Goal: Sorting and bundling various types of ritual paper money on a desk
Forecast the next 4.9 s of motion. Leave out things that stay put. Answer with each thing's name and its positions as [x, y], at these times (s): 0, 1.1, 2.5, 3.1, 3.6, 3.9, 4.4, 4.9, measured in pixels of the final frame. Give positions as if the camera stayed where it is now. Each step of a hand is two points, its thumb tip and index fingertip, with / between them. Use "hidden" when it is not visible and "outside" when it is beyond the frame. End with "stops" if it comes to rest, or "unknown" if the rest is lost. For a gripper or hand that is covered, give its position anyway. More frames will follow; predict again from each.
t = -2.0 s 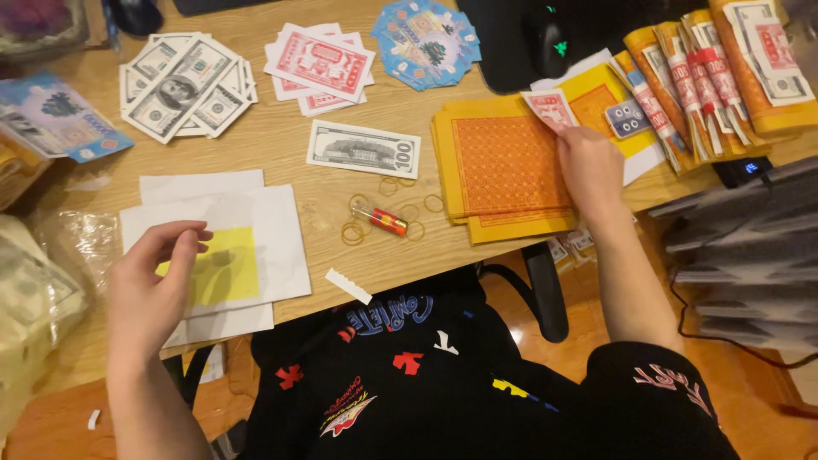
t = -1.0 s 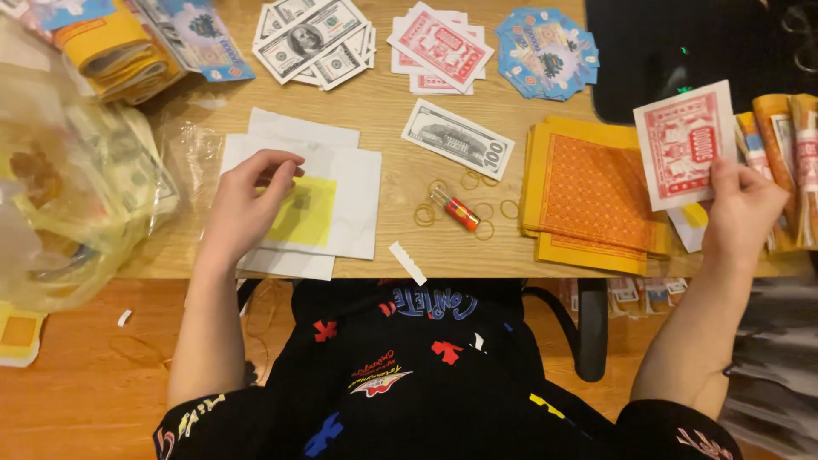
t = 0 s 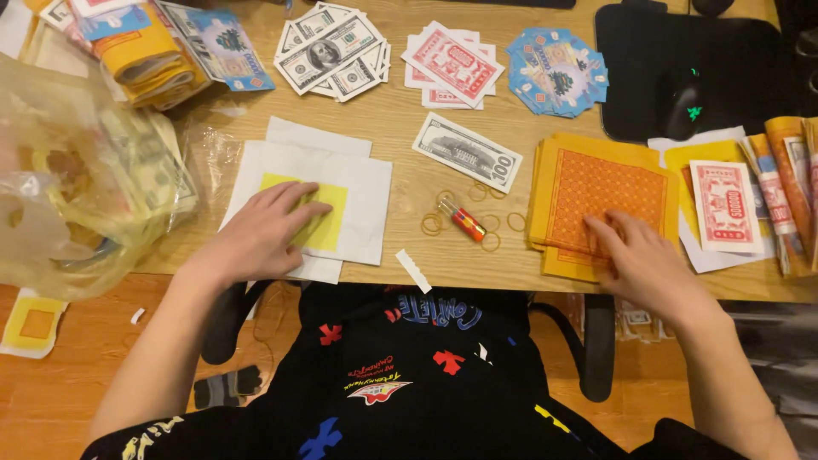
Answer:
white joss sheets with yellow square: [314, 208] [318, 196] [509, 171] [473, 255] [477, 217] [480, 216] [487, 298] [545, 308]
orange patterned joss sheets: [608, 204] [611, 178] [597, 144] [473, 179] [484, 150] [478, 149] [496, 252] [518, 279]
left hand: [292, 255]/[328, 207] [323, 227]/[325, 200] [469, 132]/[465, 138] [491, 221]/[500, 185] [424, 180]/[408, 197] [424, 200]/[423, 194] [406, 244]/[439, 226] [386, 282]/[445, 261]
right hand: [605, 281]/[590, 219] [599, 216]/[594, 187] [571, 177]/[588, 136] [505, 238]/[488, 197] [548, 251]/[548, 204] [520, 225]/[527, 182] [560, 250]/[539, 234] [585, 245]/[558, 242]

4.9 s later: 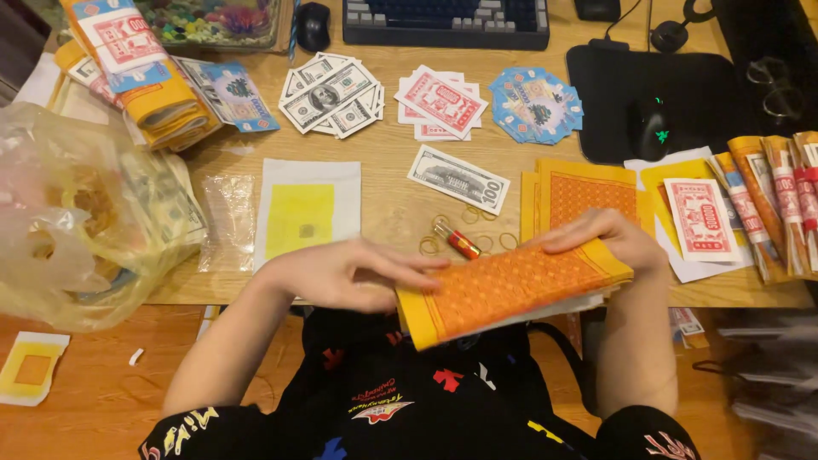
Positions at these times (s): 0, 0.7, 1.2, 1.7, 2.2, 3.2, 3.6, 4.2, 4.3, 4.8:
white joss sheets with yellow square: [537, 314] [491, 262] [436, 236] [386, 213] [389, 207] [445, 263] hidden hidden hidden hidden
orange patterned joss sheets: [511, 291] [460, 217] [495, 198] [326, 157] [336, 158] [415, 203] [452, 179] [506, 177] [507, 174] [501, 179]
blue paper note: [536, 105] [536, 105] [536, 105] [536, 105] [524, 94] [417, 195] [458, 182] [519, 172] [519, 168] [509, 171]
imitation hundred-dollar bill: [327, 96] [327, 96] [327, 96] [327, 96] [327, 96] [327, 96] [327, 96] [340, 81] stops
left hand: [386, 294]/[440, 271] [456, 206]/[454, 182] [484, 231]/[479, 213] [330, 164]/[330, 154] [339, 164]/[342, 155] [404, 184]/[419, 173] [442, 189]/[444, 163] [335, 105]/[324, 96] [326, 100]/[322, 101] [325, 106]/[336, 70]
right hand: [569, 254]/[544, 252] [492, 182]/[490, 151] [498, 170]/[514, 138] [530, 122]/[528, 122] [520, 125]/[535, 93] [434, 206]/[415, 206] [454, 181]/[458, 150] [520, 166]/[514, 151] [521, 163]/[515, 147] [512, 166]/[506, 149]

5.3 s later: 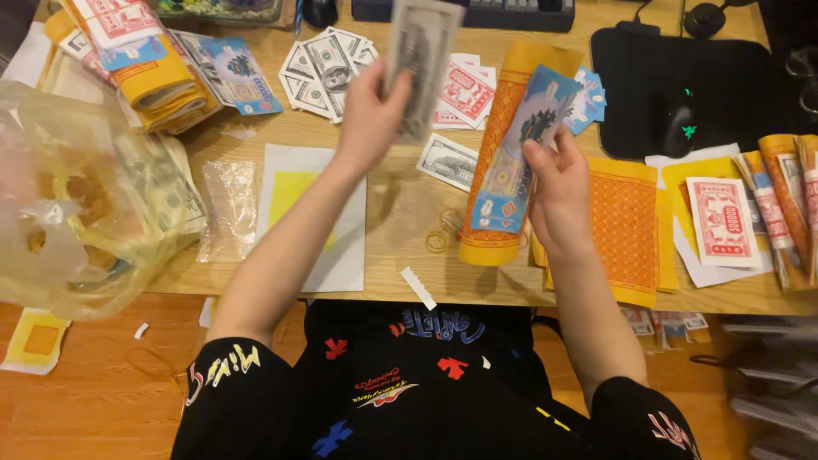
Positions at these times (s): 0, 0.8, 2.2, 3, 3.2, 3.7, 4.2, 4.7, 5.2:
orange patterned joss sheets: [514, 153] [452, 149] [398, 170] [406, 175] [416, 183] [442, 206] [456, 207] [408, 204] [426, 222]
blue paper note: [525, 149] [460, 151] [396, 158] [404, 167] [414, 172] [440, 202] [455, 203] [406, 198] [425, 215]
red and white paper note: [465, 91] hidden [445, 167] [442, 178] [454, 184] [448, 219] [457, 221] [416, 212] [433, 231]
left hand: [405, 76]/[409, 85] [440, 150]/[438, 128] [388, 155]/[394, 143] [404, 166]/[400, 144] [414, 178]/[408, 151] [439, 205]/[436, 170] [437, 198]/[438, 181] [383, 185]/[393, 182] [402, 195]/[413, 188]
right hand: [527, 145]/[535, 119] [487, 118]/[495, 83] [475, 158]/[448, 136] [420, 254]/[432, 168] [457, 242]/[470, 166] [488, 208]/[486, 175] [472, 209]/[478, 183] [529, 254]/[530, 235] [518, 247]/[521, 246]

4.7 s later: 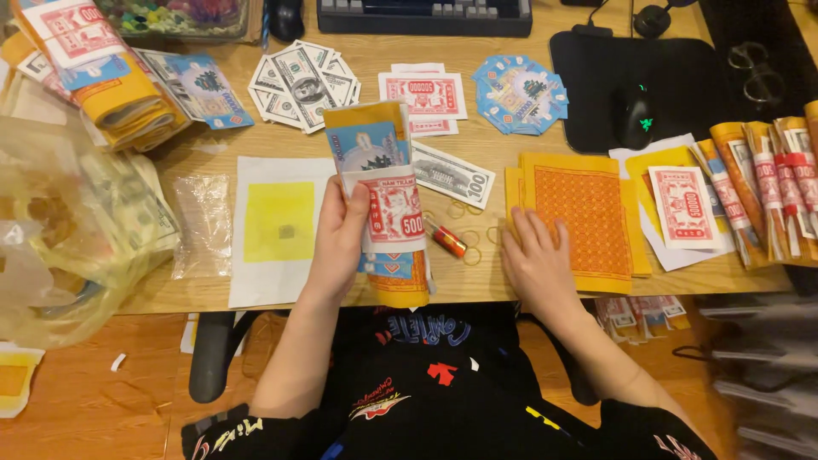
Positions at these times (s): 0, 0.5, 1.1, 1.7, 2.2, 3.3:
orange patterned joss sheets: [381, 204] [399, 221] [437, 248] [448, 256] [455, 253] [422, 159]
blue paper note: [378, 198] [398, 214] [436, 244] [448, 254] [455, 253] hidden
red and white paper note: [387, 210] [405, 226] [438, 255] [449, 265] [456, 263] [450, 195]
left hand: [355, 186]/[365, 183] [374, 195]/[385, 188] [424, 225]/[439, 207] [439, 231]/[452, 214] [440, 230]/[448, 218] [464, 215]/[436, 203]
right hand: [505, 249]/[503, 230] [493, 243]/[497, 242] [462, 245]/[465, 233] [462, 256]/[459, 230] [507, 227]/[497, 232] [456, 203]/[460, 194]

